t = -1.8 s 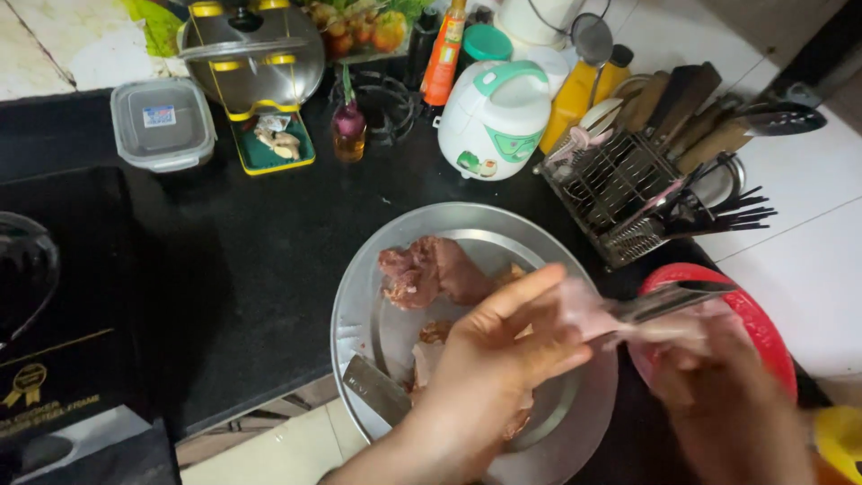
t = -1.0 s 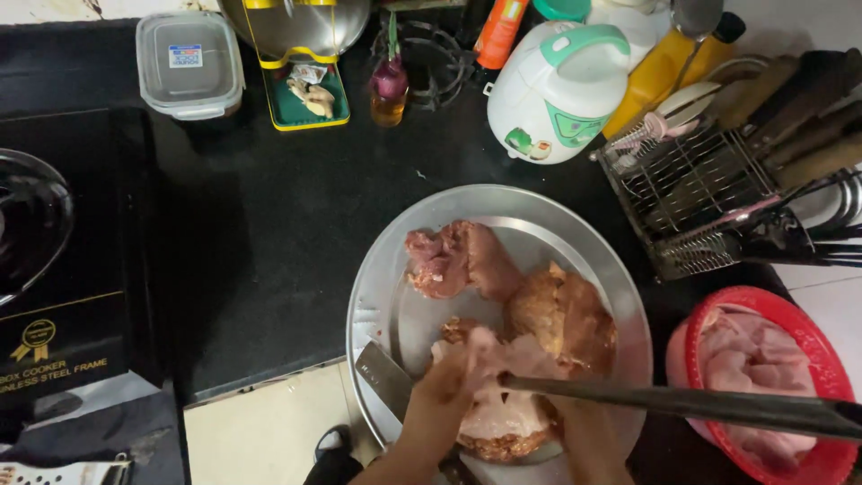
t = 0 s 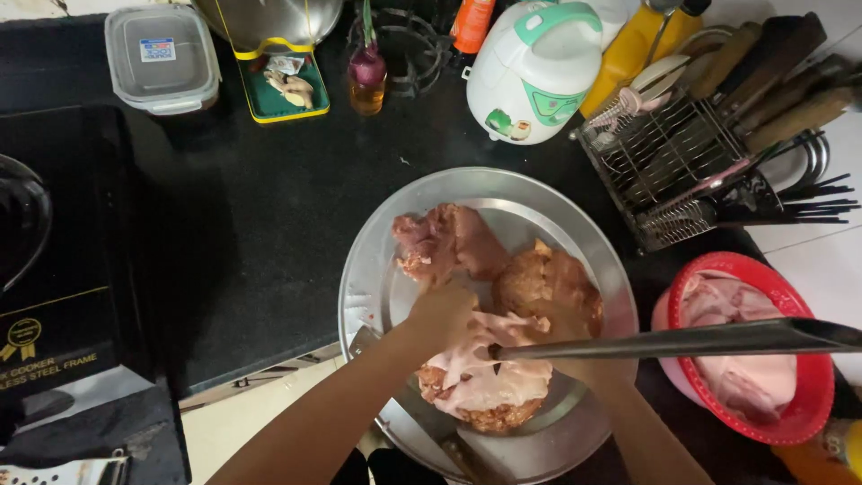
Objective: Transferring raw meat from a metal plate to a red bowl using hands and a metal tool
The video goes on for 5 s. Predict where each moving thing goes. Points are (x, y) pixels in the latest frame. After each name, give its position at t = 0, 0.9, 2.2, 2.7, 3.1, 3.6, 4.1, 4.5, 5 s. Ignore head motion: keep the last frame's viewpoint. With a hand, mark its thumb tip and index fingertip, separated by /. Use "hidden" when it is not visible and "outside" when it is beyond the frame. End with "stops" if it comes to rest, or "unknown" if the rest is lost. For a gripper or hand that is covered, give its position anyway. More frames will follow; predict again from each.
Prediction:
thin pale sheet of pork fat: (490, 364) (492, 394) (492, 394) (492, 394) (492, 394) (492, 394) (492, 394) (492, 394) hidden
large brownish marinated meat slab: (545, 286) (542, 296) outside outside (777, 390) (689, 357) (577, 389) (499, 361) (488, 360)
left hand: (477, 327)/(474, 315) (374, 369)/(385, 354) (593, 438)/(579, 390) outside (790, 359)/(751, 271) (728, 355)/(703, 291) (592, 375)/(588, 344) (467, 338)/(461, 341) (458, 376)/(427, 349)
right hand: (519, 329)/(522, 315) (618, 318)/(616, 311) outside outside outside/(821, 272) (731, 341)/(678, 307) (645, 368)/(615, 342) (565, 358)/(570, 345) (525, 392)/(566, 381)

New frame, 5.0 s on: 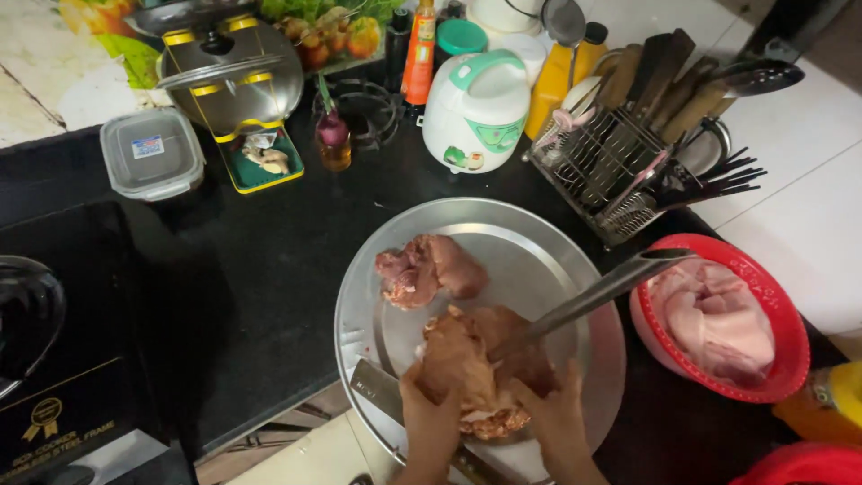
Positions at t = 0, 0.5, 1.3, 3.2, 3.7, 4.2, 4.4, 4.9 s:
large brownish marinated meat slab: (478, 361) (478, 374) (487, 339) stops
pink sheet of pork fat: hidden hidden hidden (702, 285) (775, 280) (749, 328) (677, 383) (472, 366)
left hand: (454, 382)/(423, 365) (441, 410)/(412, 391) (479, 368)/(474, 333) unknown
right hand: (512, 379)/(549, 364) (528, 436)/(528, 422) (497, 371)/(494, 340) (676, 274)/(673, 291) (786, 254)/(779, 262) (807, 325)/(765, 317) (692, 358)/(653, 345) (510, 406)/(502, 379)

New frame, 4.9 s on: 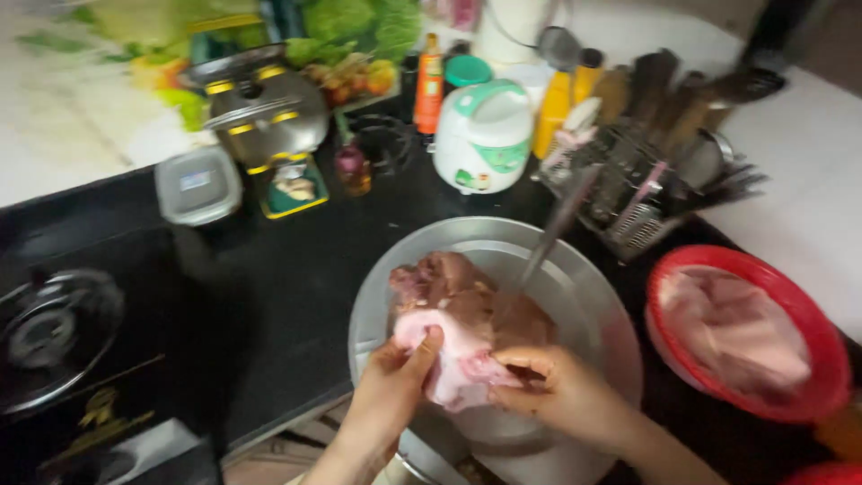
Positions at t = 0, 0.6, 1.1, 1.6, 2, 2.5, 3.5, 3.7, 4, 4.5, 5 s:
pink sheet of pork fat: (451, 358) (322, 310) (262, 313) (287, 328) (280, 311) (278, 336) (518, 343) (574, 281) (581, 182) (546, 204) (546, 154)
left hand: (437, 331)/(443, 350) (311, 304)/(311, 315) (234, 246)/(247, 255) (241, 344)/(245, 343) (130, 318)/(167, 284) (163, 281)/(181, 321) (529, 282)/(507, 314) (558, 183)/(565, 224) (546, 61)/(556, 95) (536, 149)/(545, 184) (483, 118)/(504, 144)
right hand: (488, 398)/(482, 372) (370, 344)/(365, 283) (254, 282)/(247, 261) (299, 248)/(287, 261) (358, 286)/(334, 272) (392, 289)/(348, 236) (620, 347)/(602, 329) (676, 272)/(661, 241) (662, 99)/(592, 120) (618, 130)/(580, 149) (643, 74)/(609, 71)

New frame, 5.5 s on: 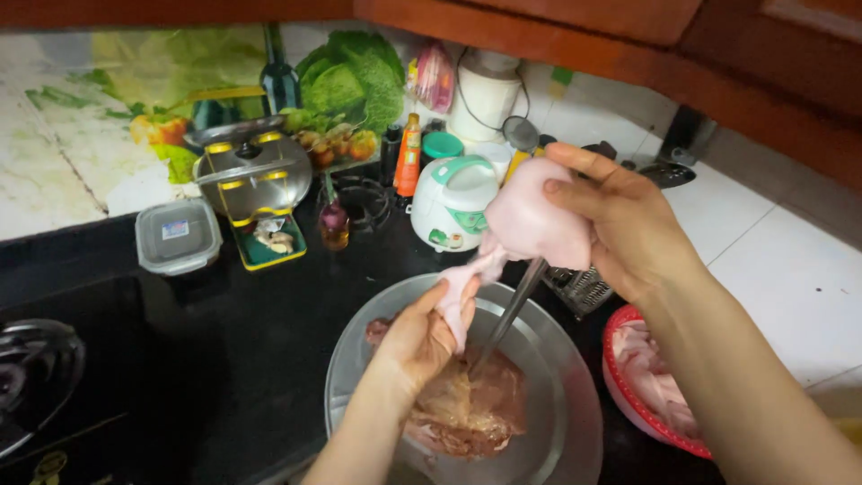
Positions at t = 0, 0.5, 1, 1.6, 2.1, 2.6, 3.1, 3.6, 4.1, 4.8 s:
pink sheet of pork fat: (523, 229) (517, 218) (530, 309) (505, 341) (469, 378) (472, 381) (498, 364) (484, 312) (473, 386) (480, 394)
left hand: (447, 281)/(466, 274) (433, 189)/(434, 213) (476, 264)/(479, 271) (469, 281)/(466, 292) (417, 382)/(421, 393) (443, 388)/(425, 373) (449, 322)/(443, 327) (455, 311)/(458, 316) (411, 442)/(416, 439) (457, 365)/(443, 370)
right hand: (552, 187)/(553, 150) (596, 180)/(600, 152) (589, 297)/(593, 285) (583, 351)/(588, 358) (513, 396)/(513, 421) (501, 390)/(513, 384) (530, 334)/(531, 344) (537, 330)/(543, 317) (510, 445)/(507, 432) (494, 356)/(500, 362)

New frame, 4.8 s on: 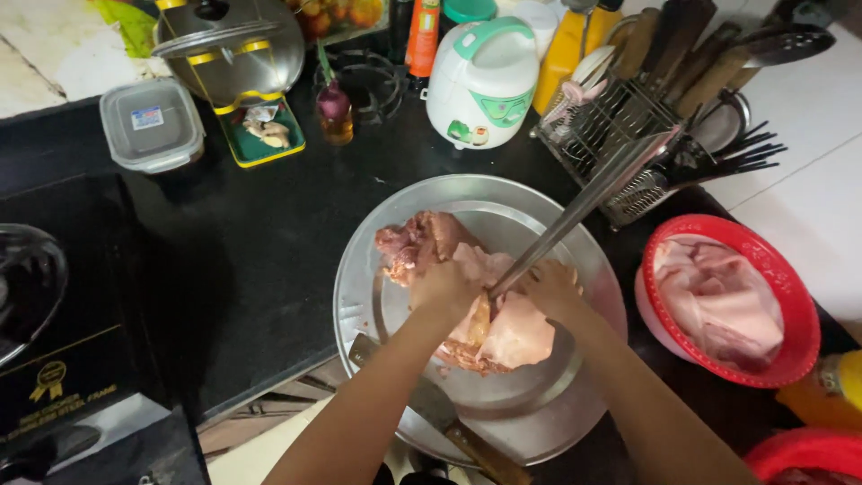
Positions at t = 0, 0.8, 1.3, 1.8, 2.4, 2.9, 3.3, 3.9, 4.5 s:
left hand: (477, 281)/(462, 285) (484, 315)/(454, 303) (488, 309)/(474, 310) (477, 357)/(471, 387) (432, 322)/(420, 330) (476, 267)/(462, 264) (486, 265)/(474, 270) (418, 287)/(412, 293) (476, 289)/(444, 299)
right hand: (519, 269)/(524, 275) (469, 265)/(462, 261) (467, 267)/(456, 269) (466, 265)/(457, 251) (510, 331)/(512, 314) (500, 293)/(520, 265) (508, 293)/(524, 268) (547, 273)/(561, 267) (475, 347)/(491, 326)

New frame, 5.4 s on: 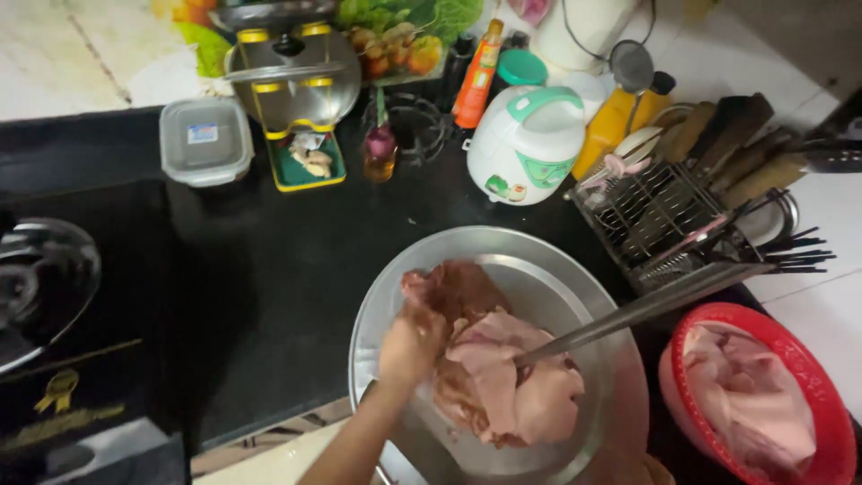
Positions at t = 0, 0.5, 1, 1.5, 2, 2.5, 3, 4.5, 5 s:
reddish raw meat slice: (451, 291) (464, 295) (459, 285) (429, 290) (628, 323) (679, 268) (540, 359) (528, 371) (521, 359)
left hand: (437, 333)/(425, 316) (451, 279)/(438, 276) (467, 260)/(458, 262) (478, 229)/(475, 249) (649, 205)/(633, 231) (700, 154)/(704, 206) (534, 293)/(537, 319) (504, 329)/(504, 340) (486, 364)/(496, 349)

